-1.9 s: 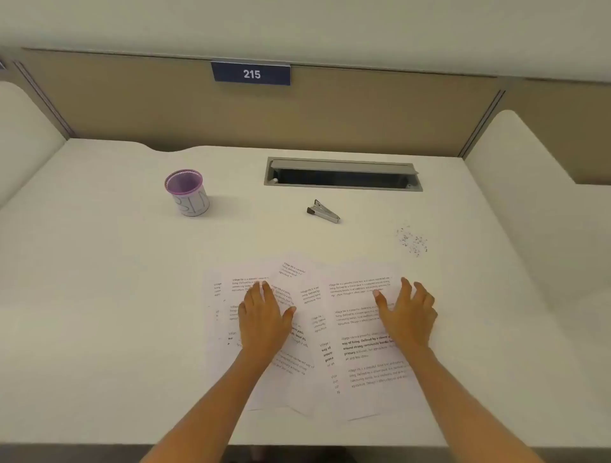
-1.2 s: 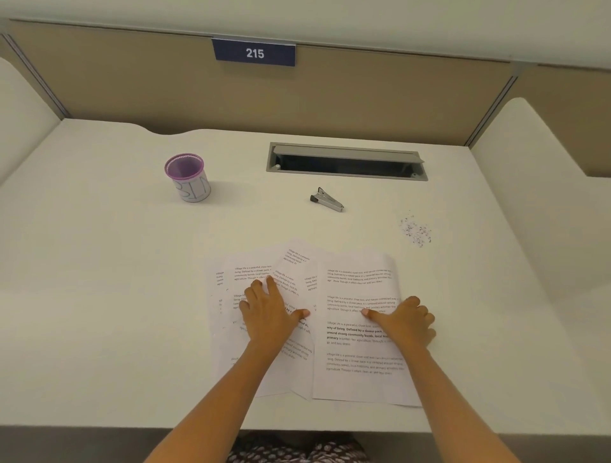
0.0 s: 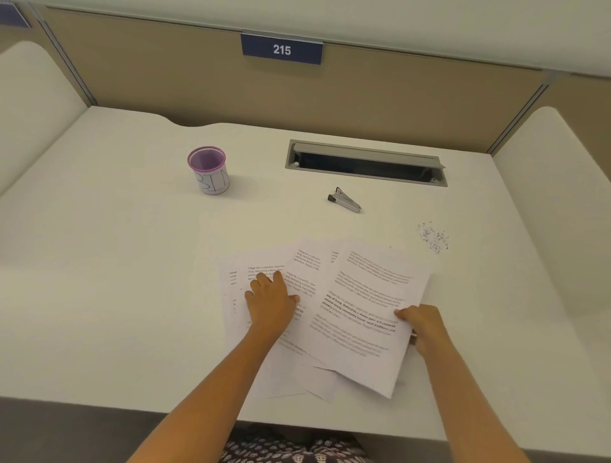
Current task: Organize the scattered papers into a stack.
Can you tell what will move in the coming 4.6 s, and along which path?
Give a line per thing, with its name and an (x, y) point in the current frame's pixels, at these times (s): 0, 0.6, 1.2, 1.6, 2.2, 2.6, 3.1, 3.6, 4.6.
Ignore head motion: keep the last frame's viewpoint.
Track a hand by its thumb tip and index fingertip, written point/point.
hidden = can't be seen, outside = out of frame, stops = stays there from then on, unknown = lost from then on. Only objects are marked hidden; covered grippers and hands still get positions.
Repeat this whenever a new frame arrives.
stack of printed white papers: (329, 318) (321, 315) (322, 314) (291, 308) (280, 312) (291, 290) (340, 221) (345, 238) (342, 177)
left hand: (297, 290)/(275, 276) (297, 287)/(293, 285) (293, 294)/(288, 280) (254, 311)/(243, 309) (247, 310)/(235, 306) (269, 294)/(264, 275) (298, 227)/(299, 204) (313, 230)/(312, 209) (308, 206)/(307, 190)
right hand: (394, 318)/(394, 312) (355, 320)/(368, 312) (352, 311)/(357, 309) (319, 300)/(321, 298) (307, 303)/(328, 291) (318, 285)/(338, 273) (380, 232)/(376, 216) (379, 245)/(378, 227) (396, 252)/(399, 236)

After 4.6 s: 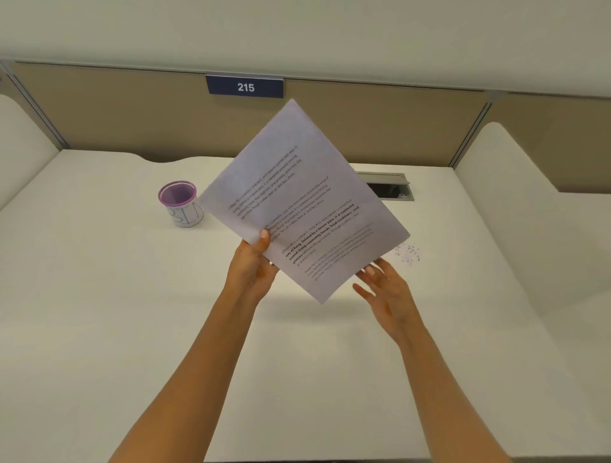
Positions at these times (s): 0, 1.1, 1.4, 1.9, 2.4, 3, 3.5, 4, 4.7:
stack of printed white papers: (304, 202) (324, 246) (327, 249) (324, 267) (315, 220) (334, 223) (329, 240) (333, 258) (310, 218)
left hand: (272, 232)/(272, 217) (264, 233)/(267, 220) (262, 245)/(265, 230) (264, 261)/(273, 253) (259, 248)/(264, 239) (264, 254)/(260, 238) (280, 239)/(284, 222) (291, 258)/(304, 250) (283, 255)/(286, 240)
right hand: (361, 270)/(363, 254) (386, 264)/(382, 249) (389, 261)/(385, 245) (376, 274)/(372, 263) (391, 265)/(392, 259) (363, 248)/(357, 234) (363, 250)/(356, 238) (359, 272)/(354, 260) (360, 268)/(358, 255)

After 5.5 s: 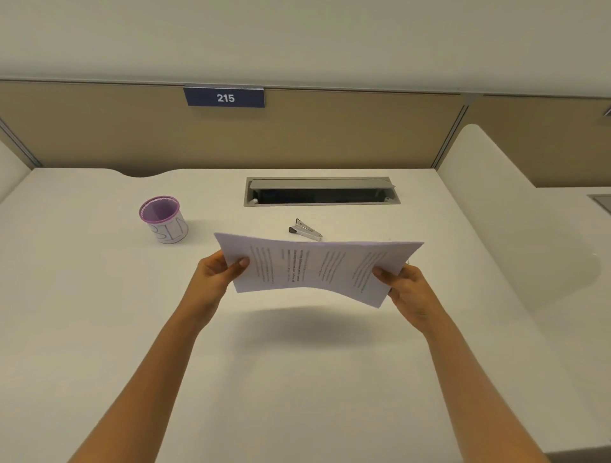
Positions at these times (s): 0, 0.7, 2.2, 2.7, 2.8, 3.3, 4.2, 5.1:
stack of printed white papers: (314, 266) (313, 283) (314, 257) (314, 271) (314, 267) (318, 281) (328, 299) (317, 309)
left hand: (246, 258)/(253, 248) (254, 293)/(263, 288) (275, 256)/(282, 245) (276, 278)/(284, 266) (275, 274)/(286, 265) (280, 285)/(290, 280) (279, 273)/(290, 271) (276, 277)/(287, 279)
right hand: (375, 270)/(368, 260) (368, 278)/(362, 267) (351, 267)/(342, 255) (346, 282)/(339, 267) (346, 278)/(339, 266) (352, 276)/(344, 262) (356, 293)/(352, 280) (344, 309)/(339, 299)

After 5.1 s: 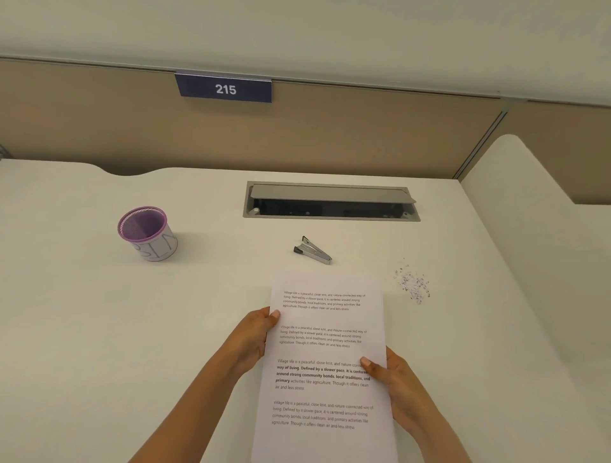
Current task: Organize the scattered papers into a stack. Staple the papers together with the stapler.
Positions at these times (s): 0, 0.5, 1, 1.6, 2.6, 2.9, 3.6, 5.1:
stack of printed white papers: (326, 359) (313, 356) (302, 356) (297, 357) (293, 353) stops
small silver stapler: (313, 252) (313, 252) (313, 252) (313, 252) (306, 245) (305, 247) (304, 249) (291, 259)
left hand: (278, 314)/(290, 316) (273, 313)/(286, 315) (269, 311)/(281, 313) (266, 310)/(276, 316) (262, 310)/(275, 305) (262, 307)/(271, 303) (264, 303)/(269, 299) (268, 300)/(278, 300)
right hand: (359, 365)/(352, 348) (359, 342)/(365, 323) (290, 274)/(289, 260) (262, 272)/(278, 282) (296, 249)/(312, 235) (297, 251)/(309, 240) (295, 254)/(292, 247) (282, 273)/(281, 269)

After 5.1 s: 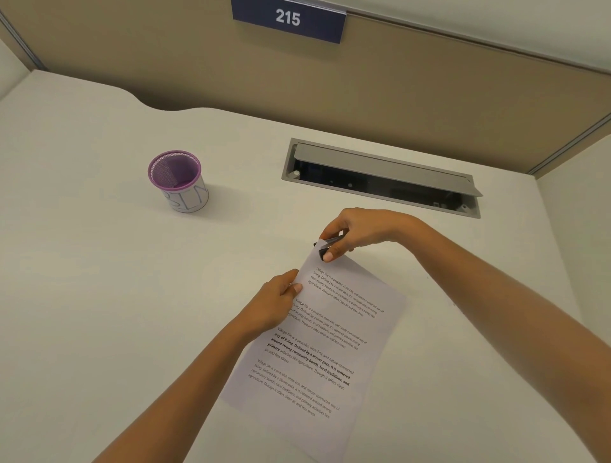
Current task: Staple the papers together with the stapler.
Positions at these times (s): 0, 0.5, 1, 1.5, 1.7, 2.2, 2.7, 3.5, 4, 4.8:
stack of printed white papers: (320, 339) (320, 340) (318, 341) (315, 342) (313, 341) (316, 343) (316, 342) (316, 342) (316, 346) (333, 382)
small silver stapler: (334, 241) (335, 241) (333, 243) (327, 246) (325, 240) (354, 226) (362, 228) (360, 231) (364, 232) hidden
left hand: (301, 282)/(311, 283) (301, 282)/(311, 286) (299, 282)/(309, 285) (292, 284)/(305, 286) (288, 284)/(303, 283) (289, 287)/(304, 287) (290, 288)/(304, 286) (288, 288)/(302, 286) (289, 288)/(304, 285) (310, 301)/(328, 300)
right hand: (321, 256)/(319, 248) (321, 257)/(320, 255) (320, 260)/(321, 257) (311, 259)/(309, 249) (316, 248)/(312, 240) (342, 234)/(342, 224) (349, 237)/(355, 219) (348, 241)/(355, 222) (351, 238)/(362, 218) (332, 265)/(338, 263)

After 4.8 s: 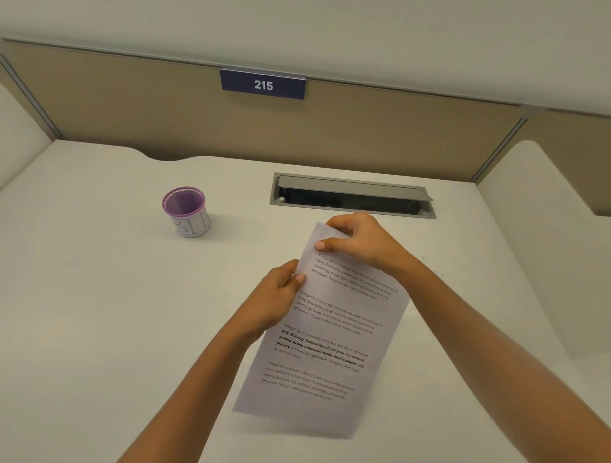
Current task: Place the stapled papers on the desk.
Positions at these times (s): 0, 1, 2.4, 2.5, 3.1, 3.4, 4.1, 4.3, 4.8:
stack of printed white papers: (327, 330) (348, 337) (373, 321) (366, 320) (373, 299) (367, 302) (348, 297) (339, 308) (313, 300)
left hand: (302, 272)/(316, 272) (311, 269)/(325, 273) (353, 223)/(356, 227) (355, 228)/(358, 230) (357, 232)/(344, 211) (408, 304)/(359, 245) (309, 278)/(327, 262) (291, 289)/(311, 276) (257, 289)/(267, 283)
right hand: (315, 241)/(319, 242) (358, 192)/(355, 196) (399, 227)/(383, 222) (394, 227)/(382, 221) (405, 210)/(388, 212) (396, 215)/(386, 214) (398, 273)/(427, 244) (378, 311)/(393, 274) (358, 309)/(352, 292)

